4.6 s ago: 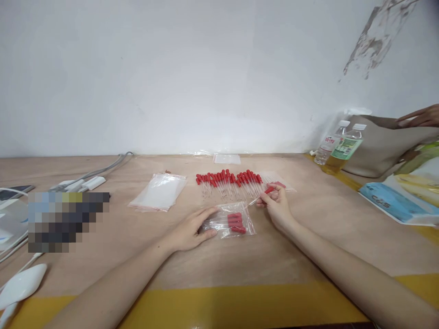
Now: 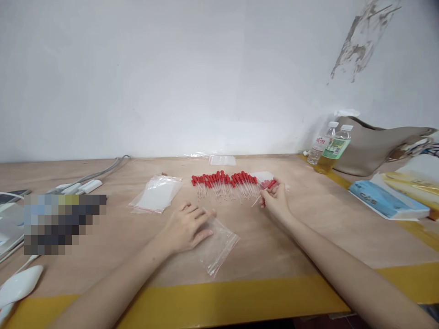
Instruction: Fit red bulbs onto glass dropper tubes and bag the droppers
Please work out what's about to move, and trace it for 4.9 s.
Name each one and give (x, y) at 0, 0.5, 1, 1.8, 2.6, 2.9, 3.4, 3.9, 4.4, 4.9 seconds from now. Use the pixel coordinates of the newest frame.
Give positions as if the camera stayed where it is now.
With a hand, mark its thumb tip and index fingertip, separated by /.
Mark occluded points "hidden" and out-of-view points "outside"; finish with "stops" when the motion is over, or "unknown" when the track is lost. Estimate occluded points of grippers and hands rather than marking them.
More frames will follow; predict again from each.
clear zip bag: (211, 243) (213, 220) (213, 220) (218, 216) (221, 218) (221, 217) (221, 218) (225, 219) stops
glass dropper with red bulb: (263, 193) (250, 201) (242, 202) (231, 210) (224, 218) (224, 218) (225, 219) (229, 219) (228, 219) (227, 224)
glass dropper with red bulb: hidden hidden hidden hidden hidden hidden (246, 178) (253, 199) (233, 214) (228, 220)
left hand: (212, 235)/(219, 217) (217, 228)/(218, 212) (219, 230)/(217, 211) (214, 225)/(218, 207) (212, 225)/(218, 216) (211, 225)/(219, 216) (207, 223)/(219, 218) (211, 225)/(222, 218) (213, 228)/(220, 211) (213, 228)/(221, 217)
right hand: (260, 190)/(272, 178) (250, 195)/(259, 191) (242, 198)/(250, 197) (233, 212)/(236, 210) (250, 193)/(249, 194) unknown

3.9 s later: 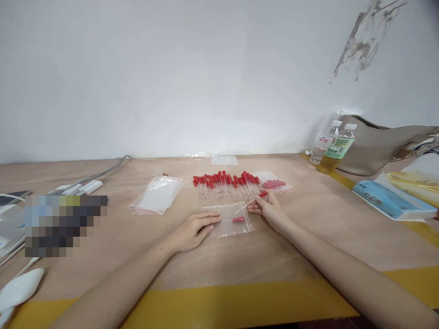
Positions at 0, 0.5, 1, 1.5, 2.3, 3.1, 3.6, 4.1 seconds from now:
glass dropper with red bulb: (256, 199) (235, 215) (230, 221) (229, 222) (230, 222) hidden hidden hidden
glass dropper with red bulb: hidden hidden hidden (244, 180) (253, 200) (229, 215) (227, 218) (227, 219)
left hand: (213, 227)/(224, 219) (216, 229)/(223, 212) (216, 230)/(223, 218) (215, 230)/(224, 218) (216, 229)/(224, 211) (216, 229)/(222, 210) (215, 231)/(217, 222) (214, 231)/(212, 225)
right hand: (253, 196)/(258, 190) (242, 217)/(243, 213) (251, 204)/(251, 205) (244, 180)/(245, 175) (255, 199)/(260, 194) (246, 208)/(242, 207) (247, 181)/(248, 181) (248, 176)/(251, 179)

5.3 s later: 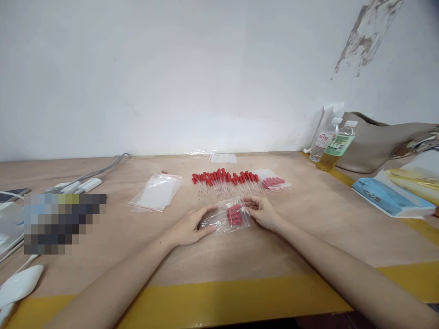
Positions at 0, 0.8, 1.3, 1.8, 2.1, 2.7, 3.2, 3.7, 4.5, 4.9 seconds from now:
clear zip bag: (226, 215) (227, 215) (226, 215) (227, 215) (226, 216) (227, 215) (243, 192) (264, 178) (263, 181) (260, 180)
glass dropper with red bulb: hidden (247, 182) (259, 184) (245, 200) (232, 210) hidden hidden hidden hidden hidden
left hand: (215, 227)/(219, 207) (213, 228)/(222, 215) (214, 228)/(223, 213) (214, 227)/(223, 213) (214, 228)/(223, 213) (215, 229)/(223, 212) (207, 211)/(212, 196) (180, 195)/(173, 187) (176, 198)/(175, 191) (169, 202)/(173, 194)
right hand: (240, 210)/(238, 202) (245, 184)/(245, 181) (251, 187)/(263, 169) (249, 192)/(252, 193) (240, 208)/(238, 205) (241, 201)/(244, 198) (260, 183)/(259, 184) (270, 179)/(274, 181) (269, 183)/(272, 178) (249, 184)/(250, 186)

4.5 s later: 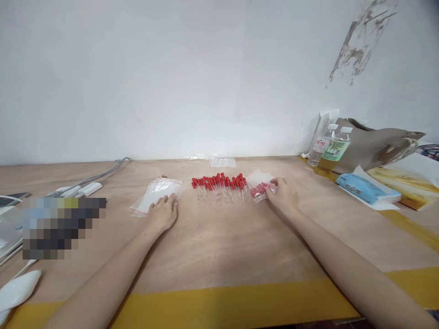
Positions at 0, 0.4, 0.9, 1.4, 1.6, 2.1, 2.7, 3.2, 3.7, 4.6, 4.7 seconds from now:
clear zip bag: (160, 195) (163, 195) (200, 195) (221, 256) (218, 250) (222, 240) (222, 230) (224, 228) (220, 228) (228, 227) (229, 229)
glass dropper with red bulb: hidden (249, 188) (252, 181) (254, 197) (249, 203) (251, 204) (257, 203) (251, 205) (234, 220) (228, 230) (227, 228)
left hand: (176, 203)/(175, 195) (169, 206)/(173, 198) (187, 212)/(200, 198) (208, 244)/(216, 263) (201, 231)/(213, 243) (208, 230)/(224, 231) (220, 245)/(225, 219) (221, 244)/(225, 217) (220, 241)/(225, 215) (216, 237)/(224, 221) (215, 234)/(224, 221)
right hand: (268, 187)/(271, 183) (248, 188)/(250, 191) (249, 182)/(254, 187) (251, 194)/(261, 180) (246, 200)/(253, 187) (248, 199)/(256, 192) (255, 199)/(262, 190) (251, 199)/(256, 197) (239, 224)/(240, 219) (245, 219)/(243, 222) (251, 204)/(252, 207)

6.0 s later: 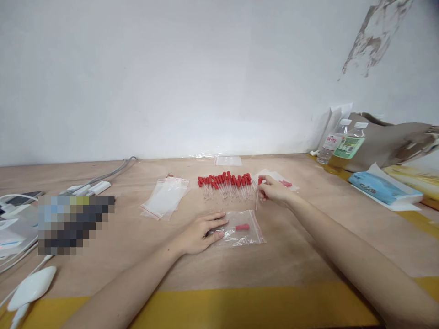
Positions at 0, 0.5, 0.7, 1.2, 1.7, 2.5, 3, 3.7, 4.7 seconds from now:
glass dropper with red bulb: (259, 190) (266, 203) (257, 209) (238, 218) (232, 220) (231, 220) (232, 219) (230, 219) hidden
glass dropper with red bulb: hidden hidden hidden hidden hidden (252, 178) (266, 199) (257, 208) hidden
right hand: (256, 188)/(254, 182) (264, 202)/(271, 196) (261, 205)/(267, 202) (246, 215)/(242, 217) (255, 206)/(253, 205) (249, 174)/(249, 174) (271, 186)/(276, 187) (267, 206)/(270, 202) (259, 205)/(253, 206)

